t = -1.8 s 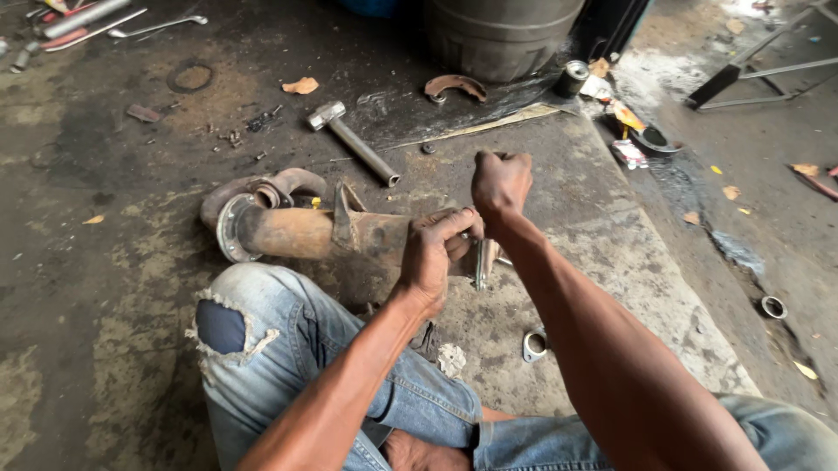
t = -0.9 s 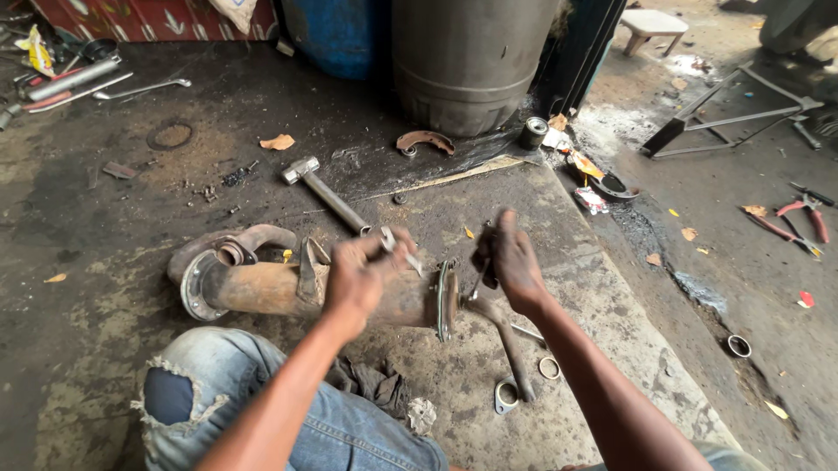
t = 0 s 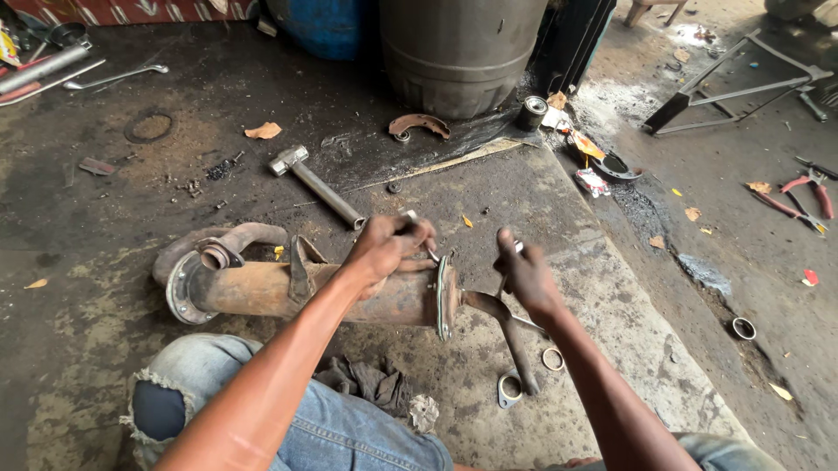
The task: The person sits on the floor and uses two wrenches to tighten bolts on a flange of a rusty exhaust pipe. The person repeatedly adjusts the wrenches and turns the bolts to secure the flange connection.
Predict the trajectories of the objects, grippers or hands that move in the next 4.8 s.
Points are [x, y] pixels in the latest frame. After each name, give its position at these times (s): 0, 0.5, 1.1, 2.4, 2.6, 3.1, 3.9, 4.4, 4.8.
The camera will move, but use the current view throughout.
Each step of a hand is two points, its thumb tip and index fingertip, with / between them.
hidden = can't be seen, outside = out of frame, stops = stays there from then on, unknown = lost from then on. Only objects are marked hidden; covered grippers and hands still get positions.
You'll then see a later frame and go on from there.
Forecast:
rusty exhaust pipe: [314, 290] [308, 316] [301, 313] stops
silver open-ended wrench: [423, 237] [422, 271] [427, 272] [428, 266] stops
small steel wrench: [508, 267] [475, 329] [502, 290] [454, 277] [455, 270] [478, 277] [453, 281] [497, 267] [459, 284]
left hand: [426, 231]/[432, 236] [426, 260]/[442, 246] [434, 262]/[447, 261] [438, 264]/[445, 264] stops
right hand: [507, 233]/[500, 268] [468, 322]/[470, 328] [501, 284]/[503, 285] [441, 287]/[449, 258] [444, 271]/[445, 251] [488, 272]/[483, 259] [456, 281]/[444, 262] [497, 262]/[487, 249] [450, 288]/[447, 281]

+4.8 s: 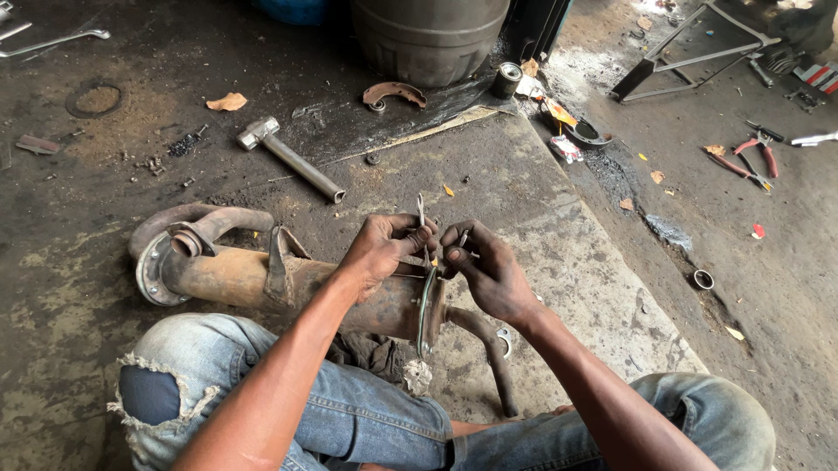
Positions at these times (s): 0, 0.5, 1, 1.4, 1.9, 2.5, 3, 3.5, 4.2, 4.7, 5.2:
small steel wrench: [457, 249] [455, 247] [481, 232] [455, 249] [453, 261] [442, 272] [448, 244] [451, 237] [440, 247] [449, 233] [451, 258]
left hand: [431, 233]/[437, 233] [433, 239]/[439, 239] [432, 240]/[438, 238] [433, 241]/[437, 237] [433, 238]/[440, 238] [434, 240]/[440, 238] [436, 241]/[439, 241] [435, 244]/[438, 240] [429, 244]/[436, 238] [427, 244]/[433, 241] [430, 258]/[438, 248]
right hand: [449, 253]/[445, 246] [446, 249]/[443, 249] [482, 224]/[471, 217] [448, 260]/[437, 251] [464, 245]/[455, 244] [455, 276]/[438, 274] [457, 232]/[446, 230] [453, 243]/[451, 229] [441, 252]/[430, 229] [442, 269]/[433, 249] [445, 268]/[448, 273]

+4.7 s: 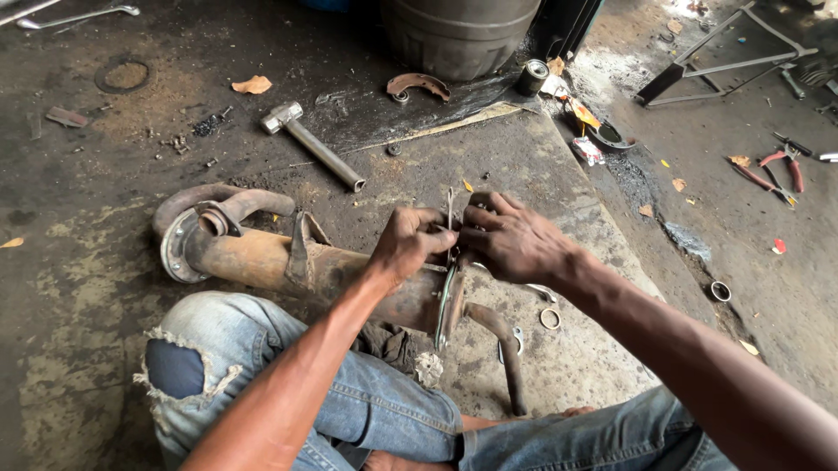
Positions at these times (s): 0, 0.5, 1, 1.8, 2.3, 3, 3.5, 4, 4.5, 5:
small steel wrench: [471, 226] [469, 251] [475, 237] [469, 248] [465, 254] [472, 236] [468, 235] [468, 244] [476, 230] [470, 249]
left hand: [449, 236]/[455, 233] [452, 250]/[459, 240] [442, 258]/[458, 240] [446, 269]/[450, 245] [458, 265]/[451, 242] [456, 271]/[451, 235] [455, 276]/[455, 237] [455, 277]/[450, 241] [453, 271]/[447, 238] [460, 270]/[455, 238]
right hand: [463, 261]/[454, 241] [463, 261]/[465, 266] [480, 256]/[456, 253] [475, 252]/[463, 253] [459, 261]/[461, 265] [478, 253]/[455, 254] [472, 251]/[455, 254] [481, 261]/[469, 270] [479, 250]/[461, 246] [471, 257]/[467, 254]

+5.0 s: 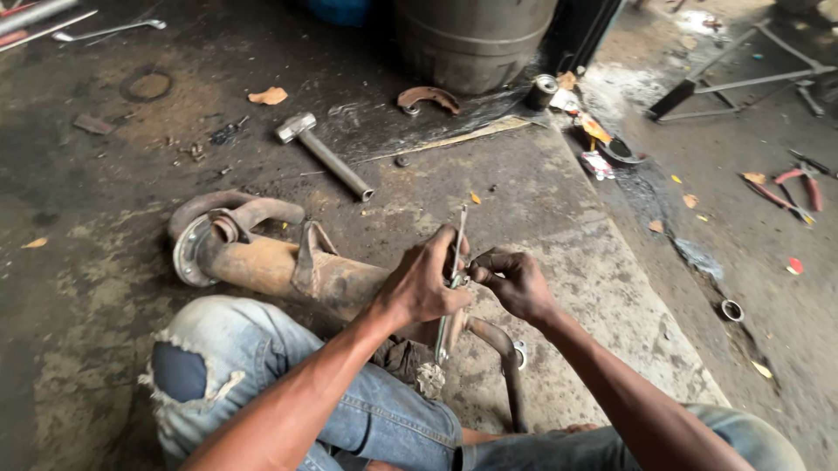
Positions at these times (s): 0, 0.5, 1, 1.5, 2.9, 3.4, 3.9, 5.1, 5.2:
small steel wrench: [474, 268] [479, 258] [481, 264] [481, 253] [475, 265] [461, 280] [467, 280] hidden hidden
left hand: [462, 290]/[458, 258] [460, 297]/[458, 254] [458, 299]/[457, 257] [458, 293]/[453, 262] [454, 296]/[452, 259] [459, 310]/[462, 267] [459, 303]/[453, 271] [439, 273]/[452, 279] [442, 274]/[448, 284]
right hand: [475, 276]/[471, 273] [478, 273]/[459, 275] [487, 277]/[470, 286] [478, 276]/[459, 275] [481, 284]/[467, 290] [488, 291]/[477, 305] [494, 292]/[471, 296] [495, 286]/[464, 291] [491, 281]/[463, 290]

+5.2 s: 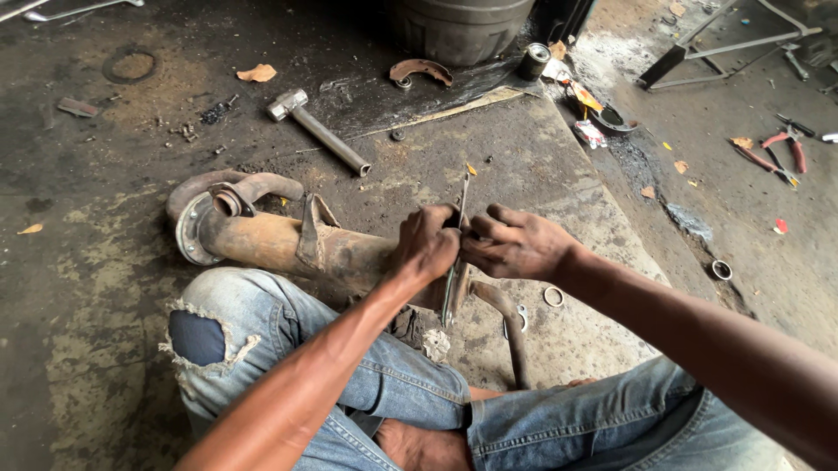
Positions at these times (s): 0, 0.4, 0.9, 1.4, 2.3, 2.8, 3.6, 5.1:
left hand: [445, 231]/[452, 239] [455, 238]/[452, 239] [464, 237]/[459, 239] [469, 244]/[458, 228] [460, 247]/[457, 227] [465, 255]/[463, 225] [469, 249]/[460, 223] [477, 245]/[470, 226]
right hand: [492, 235]/[466, 244] [493, 239]/[467, 228] [483, 239]/[471, 227] [483, 235]/[469, 226] [483, 227]/[477, 222] [489, 242]/[470, 237] stops

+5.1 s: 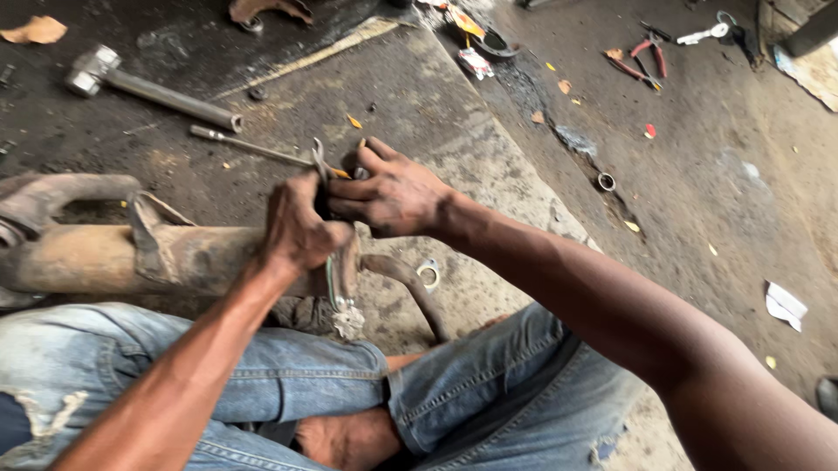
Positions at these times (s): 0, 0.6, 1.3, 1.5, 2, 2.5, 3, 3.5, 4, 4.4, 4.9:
silver open-ended wrench: [322, 177] [320, 177] [326, 177] [324, 174] [316, 173] [313, 173] [319, 187] [319, 184] [309, 183] [314, 193] [321, 185]
small steel wrench: [355, 179] [358, 163] [368, 171] [363, 172] [351, 204] [341, 203] hidden hidden hidden hidden hidden
left hand: [341, 217]/[333, 195] [339, 216]/[326, 197] [340, 215]/[326, 197] [338, 220]/[327, 200] [317, 182]/[321, 210] [315, 178]/[323, 205] [294, 161]/[321, 187] [294, 156]/[311, 209] [273, 162]/[310, 216] [290, 187]/[318, 202] [315, 208]/[328, 209]
right hand: [360, 213]/[339, 206] [366, 210]/[343, 198] [371, 202]/[357, 206] [372, 206]/[360, 205] [360, 206]/[346, 205] [356, 218]/[334, 212] [352, 216]/[359, 210] [343, 211]/[366, 214] [344, 193]/[368, 205] [300, 176]/[330, 195] [324, 144]/[340, 185]

